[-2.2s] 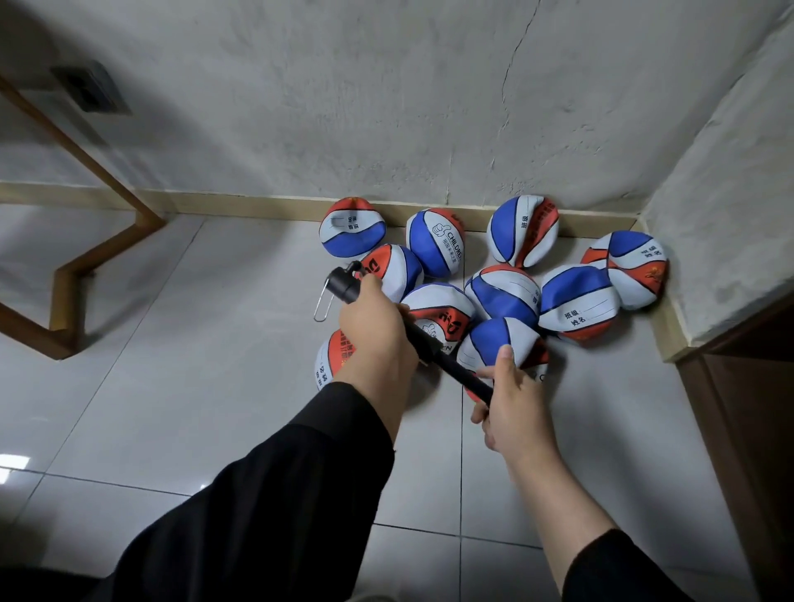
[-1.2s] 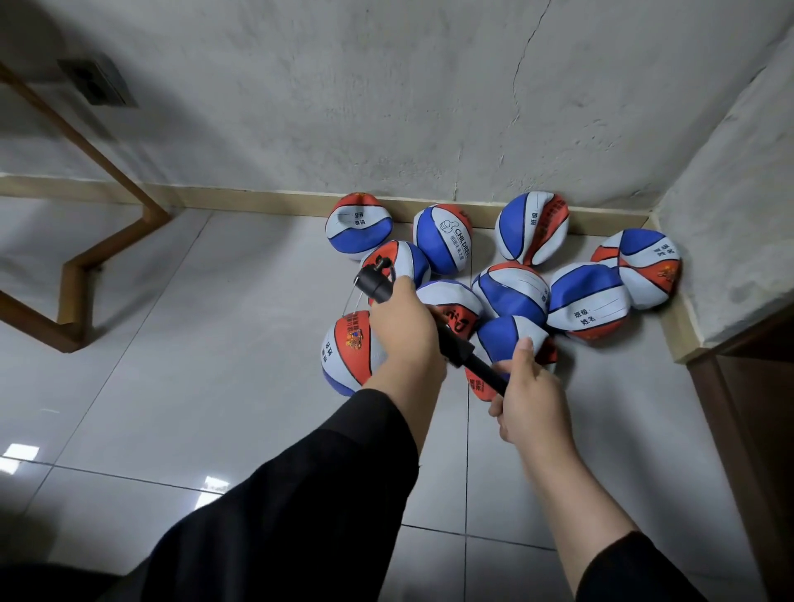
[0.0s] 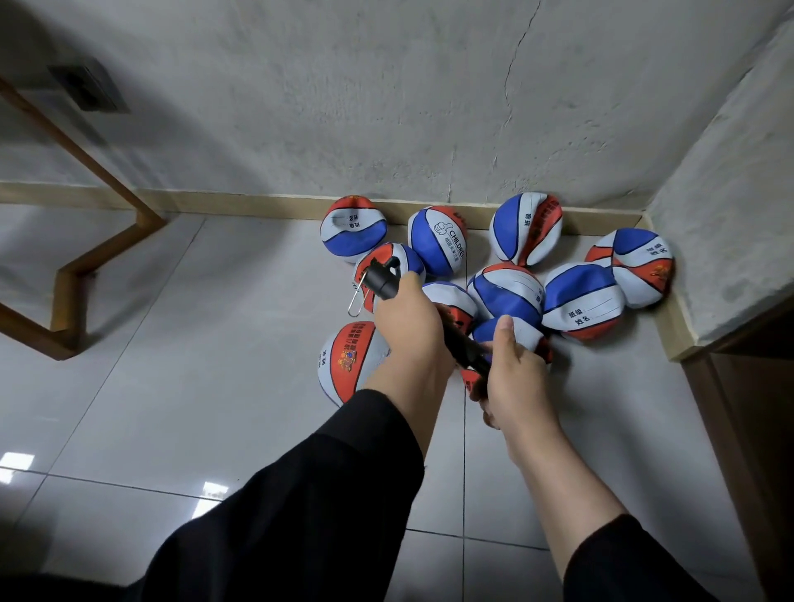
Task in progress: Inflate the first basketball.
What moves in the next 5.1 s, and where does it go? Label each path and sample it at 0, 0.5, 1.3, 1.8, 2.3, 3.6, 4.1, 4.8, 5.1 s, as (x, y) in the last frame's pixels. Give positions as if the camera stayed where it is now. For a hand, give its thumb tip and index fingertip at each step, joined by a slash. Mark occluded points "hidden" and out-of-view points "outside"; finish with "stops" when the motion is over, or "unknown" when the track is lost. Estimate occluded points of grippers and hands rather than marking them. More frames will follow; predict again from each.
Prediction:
left hand: (417, 274)/(426, 291) (415, 281)/(427, 298) (413, 286)/(420, 297) (388, 272)/(403, 286) (406, 280)/(420, 294) (426, 297)/(435, 309) (410, 285)/(418, 297) (390, 280)/(399, 292) (425, 297)/(435, 308)
right hand: (508, 314)/(471, 360) (505, 323)/(467, 367) (510, 321)/(473, 364) (527, 332)/(489, 361) (521, 331)/(483, 361) (503, 322)/(466, 365) (523, 339)/(488, 373) (531, 339)/(496, 368) (517, 332)/(480, 369)

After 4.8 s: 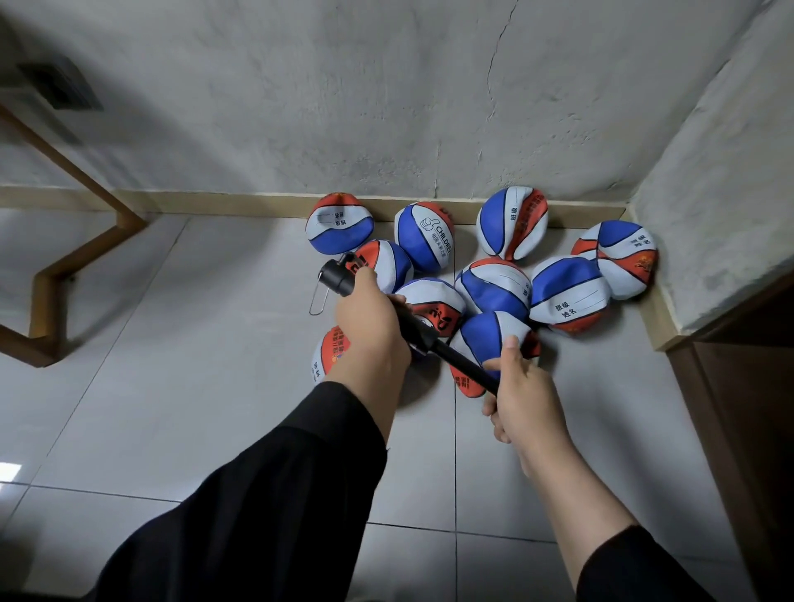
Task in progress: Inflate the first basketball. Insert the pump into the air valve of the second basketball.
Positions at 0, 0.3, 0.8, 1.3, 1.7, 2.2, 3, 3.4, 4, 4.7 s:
black hand pump: (414, 333) (432, 341) (412, 335) (435, 349) (420, 349) (465, 334) (376, 349) (388, 347) (392, 354) (435, 380)
red, white and blue basketball: (352, 361) (352, 361) (352, 361) (352, 361) (352, 361) (383, 380) (322, 394) (322, 385) (326, 391) (355, 417)
left hand: (374, 277)/(384, 289) (410, 294)/(421, 304) (369, 279)/(379, 290) (420, 311)/(431, 320) (411, 296)/(417, 315) (404, 348)/(397, 328) (362, 418)/(318, 361) (371, 402)/(344, 355) (366, 412)/(347, 356) (374, 396)/(317, 389)
right hand: (516, 333)/(482, 363) (502, 327)/(466, 365) (516, 337)/(481, 366) (494, 336)/(459, 376) (454, 343)/(454, 355) (458, 355)/(458, 351) (348, 363)/(370, 368) (362, 355)/(375, 369) (375, 369)/(384, 374) (394, 382)/(402, 390)

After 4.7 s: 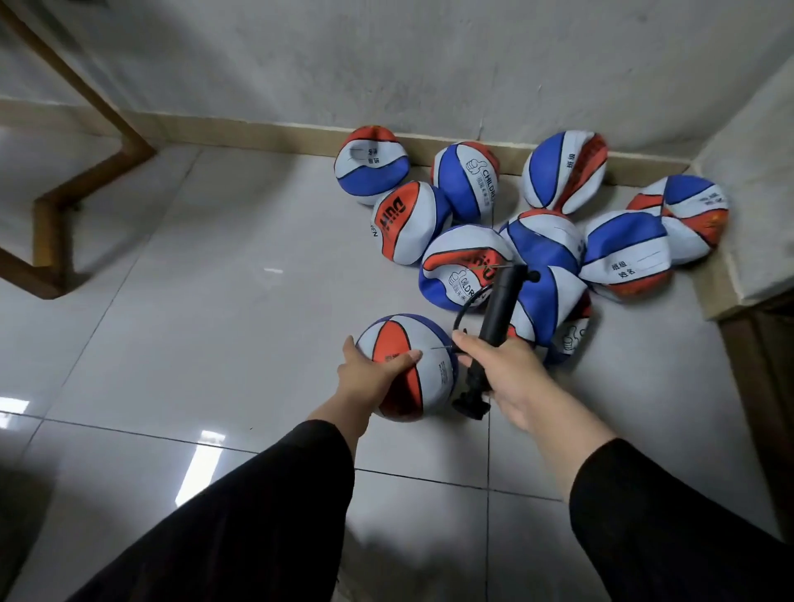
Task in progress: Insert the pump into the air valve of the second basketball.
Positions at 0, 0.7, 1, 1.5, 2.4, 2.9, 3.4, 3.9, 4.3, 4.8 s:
black hand pump: (493, 333) (660, 333) outside outside outside (719, 238) outside outside outside outside
red, white and blue basketball: (404, 366) (557, 340) outside (775, 372) (790, 333) stops
red, white and blue basketball: (547, 314) (547, 314) (547, 314) (547, 314) (556, 312) (561, 309) outside outside outside outside
left hand: (419, 347)/(351, 337) (501, 299)/(448, 298) (706, 322)/(630, 306) (707, 364)/(682, 333) (585, 295)/(541, 254) (569, 294)/(525, 270) outside outside outside outside
right hand: (447, 332)/(451, 341) (601, 313)/(588, 305) (789, 328)/(777, 348) (776, 354)/(766, 369) (754, 273)/(756, 288) (669, 229)/(660, 250) outside outside outside outside

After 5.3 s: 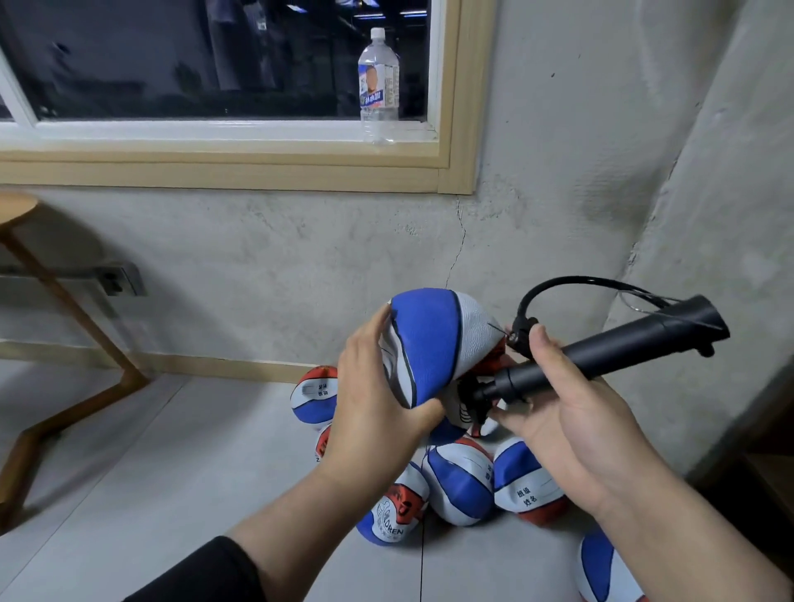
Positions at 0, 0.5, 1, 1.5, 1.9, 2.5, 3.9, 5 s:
black hand pump: (595, 356) (600, 349) (594, 349) (592, 352) (573, 355) (610, 334) (572, 358) (545, 338)
red, white and blue basketball: (444, 360) (449, 378) (448, 359) (443, 370) (437, 386) (431, 359) (441, 373) (427, 402)
left hand: (437, 403)/(393, 307) (453, 374)/(394, 330) (463, 395)/(404, 302) (394, 326)/(398, 328) (425, 343)/(398, 339) (426, 364)/(372, 294) (444, 377)/(391, 330) (435, 417)/(396, 334)
right hand: (533, 328)/(501, 335) (534, 338)/(504, 351) (535, 328)/(505, 342) (536, 340)/(499, 342) (520, 349)/(490, 352) (547, 325)/(526, 330) (521, 342)/(494, 362) (486, 338)/(499, 365)

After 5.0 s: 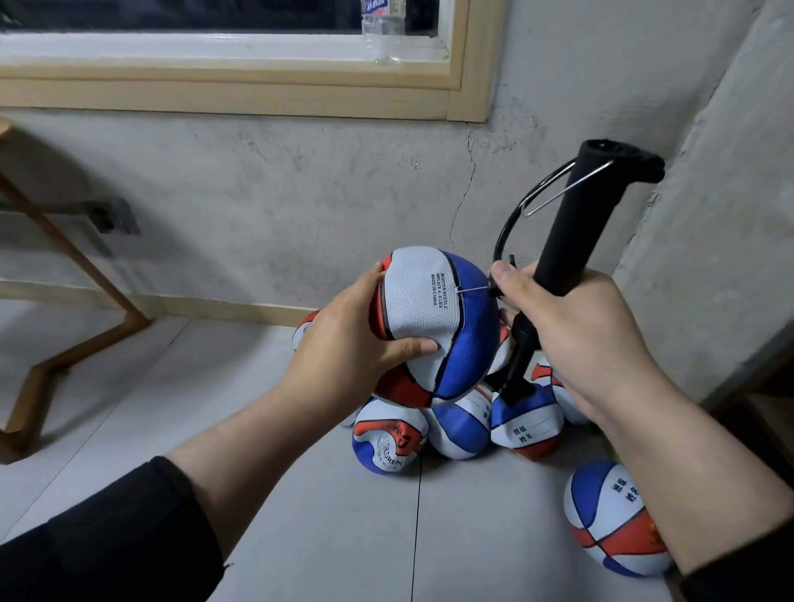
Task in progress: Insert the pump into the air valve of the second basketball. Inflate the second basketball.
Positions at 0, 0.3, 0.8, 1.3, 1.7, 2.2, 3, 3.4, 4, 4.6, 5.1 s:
black hand pump: (561, 263) (559, 264) (556, 268) (533, 291) (542, 293) (557, 282) (525, 316) (478, 342) (412, 420) (388, 422) (381, 432)
red, white and blue basketball: (431, 325) (428, 325) (421, 327) (429, 334) (434, 349) (434, 354) (431, 369) (359, 425) (311, 487) (317, 492) (317, 492)
left hand: (437, 346)/(398, 262) (435, 345)/(397, 262) (441, 346)/(408, 275) (450, 337)/(428, 315) (453, 335)/(421, 328) (454, 332)/(395, 349) (448, 340)/(400, 348) (371, 378)/(337, 401) (313, 459)/(317, 460) (333, 402)/(338, 431) (369, 397)/(379, 408)
right hand: (497, 261)/(508, 294) (494, 260)/(507, 294) (499, 275)/(532, 310) (478, 298)/(511, 319) (486, 296)/(510, 329) (500, 283)/(525, 302) (474, 314)/(496, 339) (450, 346)/(459, 346) (399, 429)/(398, 432) (378, 425)/(379, 429) (420, 423)/(422, 448)

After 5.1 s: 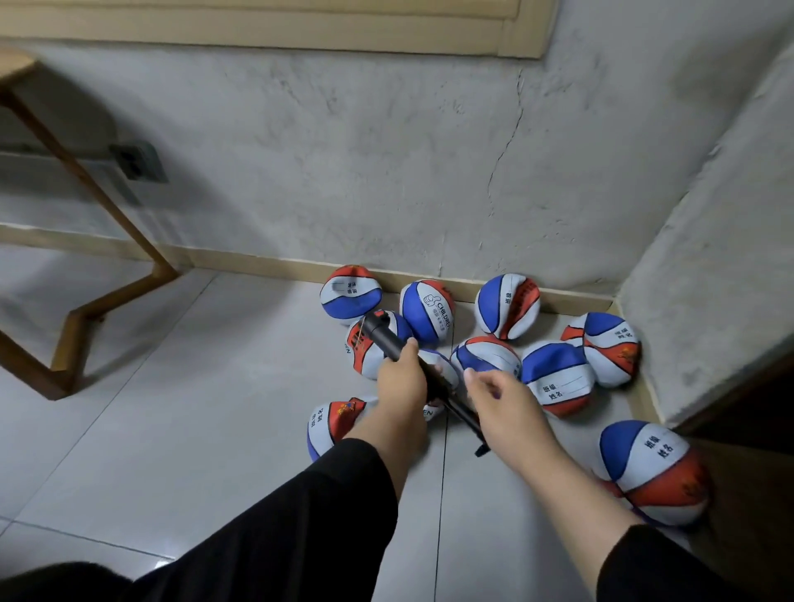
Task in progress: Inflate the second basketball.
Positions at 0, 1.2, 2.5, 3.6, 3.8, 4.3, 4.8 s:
left hand: (413, 343)/(423, 355) (394, 337)/(396, 349) (428, 361)/(439, 373) (401, 352)/(408, 362) (418, 369)/(429, 378) (409, 349)/(416, 358) (440, 358)/(452, 370)
right hand: (468, 369)/(469, 393) (498, 389)/(474, 409) (487, 374)/(463, 405) (512, 388)/(488, 433) (499, 388)/(473, 433) (512, 379)/(484, 420) (488, 365)/(470, 405)

